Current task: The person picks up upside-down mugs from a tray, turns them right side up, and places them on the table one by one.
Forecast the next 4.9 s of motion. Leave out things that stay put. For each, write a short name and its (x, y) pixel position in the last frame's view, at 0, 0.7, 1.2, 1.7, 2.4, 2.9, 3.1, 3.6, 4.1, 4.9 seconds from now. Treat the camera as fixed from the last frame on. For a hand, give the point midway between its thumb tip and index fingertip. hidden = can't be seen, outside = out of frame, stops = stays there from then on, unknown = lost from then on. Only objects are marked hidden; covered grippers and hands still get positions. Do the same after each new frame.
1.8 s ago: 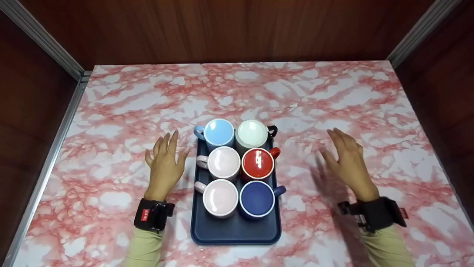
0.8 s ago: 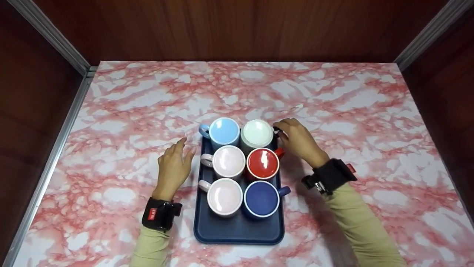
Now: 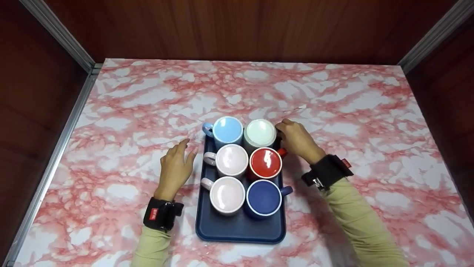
white ribbed mug with black handle: (261, 134) (269, 127) (281, 105) (284, 105) (259, 106) (204, 84) (186, 86) (189, 104) (200, 108) (201, 108)
left hand: (196, 142) (198, 142) (235, 141) (271, 138) (258, 138) (211, 114) (195, 111) (194, 118) (201, 121) (196, 118)
right hand: (284, 134) (293, 129) (299, 125) (293, 131) (270, 137) (304, 130) (317, 132) (321, 139) stops

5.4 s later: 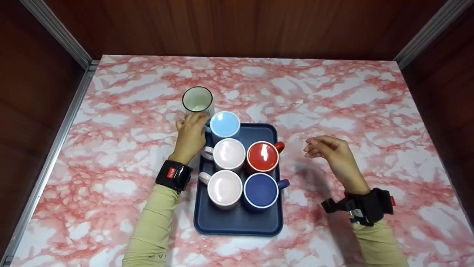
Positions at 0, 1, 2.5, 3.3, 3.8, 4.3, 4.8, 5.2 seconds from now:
light blue mug: (225, 125) (228, 125) (230, 109) (266, 111) (282, 117) (285, 116) (278, 109) (273, 93)
left hand: (211, 121) (215, 130) (219, 113) (247, 120) (261, 132) (267, 134) (244, 126) (207, 128)
right hand: (312, 139) (309, 143) (307, 139) (271, 148) (278, 145) (283, 144) (283, 138) (281, 123)

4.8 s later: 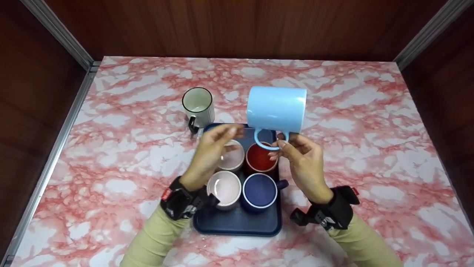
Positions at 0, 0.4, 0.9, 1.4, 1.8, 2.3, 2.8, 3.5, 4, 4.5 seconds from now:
light blue mug: (276, 109) (271, 94) (246, 89) (238, 97) (235, 99) (232, 100) (227, 99) stops
left hand: (242, 126) (206, 128) (193, 136) (192, 142) (191, 143) (191, 145) (192, 145) (194, 146) (196, 145) (210, 135)
right hand: (282, 138) (280, 123) (259, 106) (249, 102) (245, 101) (240, 105) (237, 111) (232, 112) (234, 109) (255, 109)

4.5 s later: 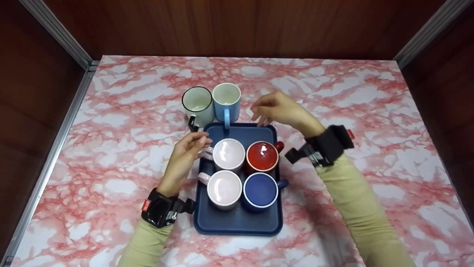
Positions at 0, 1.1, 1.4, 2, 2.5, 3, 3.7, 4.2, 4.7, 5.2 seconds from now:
red mug: (262, 156) (262, 156) (262, 156) (265, 152) (269, 135) (270, 125) (275, 120) (272, 118) (269, 107) (262, 92)
left hand: (210, 134) (232, 137) (234, 139) (241, 142) (255, 151) (265, 153) (268, 139) (270, 136) (272, 122) (268, 105)
right hand: (255, 109) (279, 147) (283, 151) (288, 153) (289, 147) (287, 146) (287, 142) (279, 143) (296, 138) (317, 141)

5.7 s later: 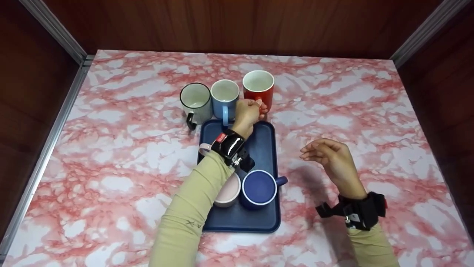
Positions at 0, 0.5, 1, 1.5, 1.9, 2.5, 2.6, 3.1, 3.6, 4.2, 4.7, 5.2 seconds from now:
left hand: (267, 100) (264, 105) (260, 108) (259, 111) (259, 108) (264, 101) (263, 100) (248, 115) (212, 139) (212, 148) (211, 151) (215, 158)
right hand: (314, 142) (313, 144) (313, 144) (312, 145) (313, 144) (309, 144) (307, 145) (309, 144) (304, 147) (296, 153) (294, 156) (293, 157)

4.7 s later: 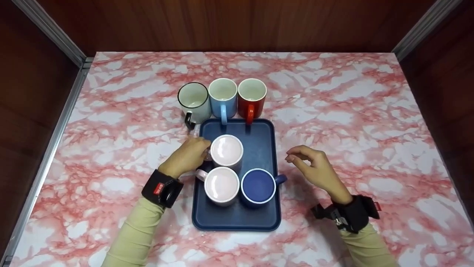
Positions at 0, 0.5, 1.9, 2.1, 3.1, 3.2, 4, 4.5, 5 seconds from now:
pale pink mug: (227, 151) (227, 153) (232, 133) (237, 129) (277, 123) (280, 122) (283, 117) (297, 106) (294, 101)
left hand: (210, 151) (214, 157) (220, 133) (223, 131) (257, 136) (261, 136) (265, 137) (229, 126) (199, 129)
right hand: (292, 153) (292, 155) (287, 155) (283, 158) (270, 148) (275, 148) (291, 141) (304, 126) (296, 117)

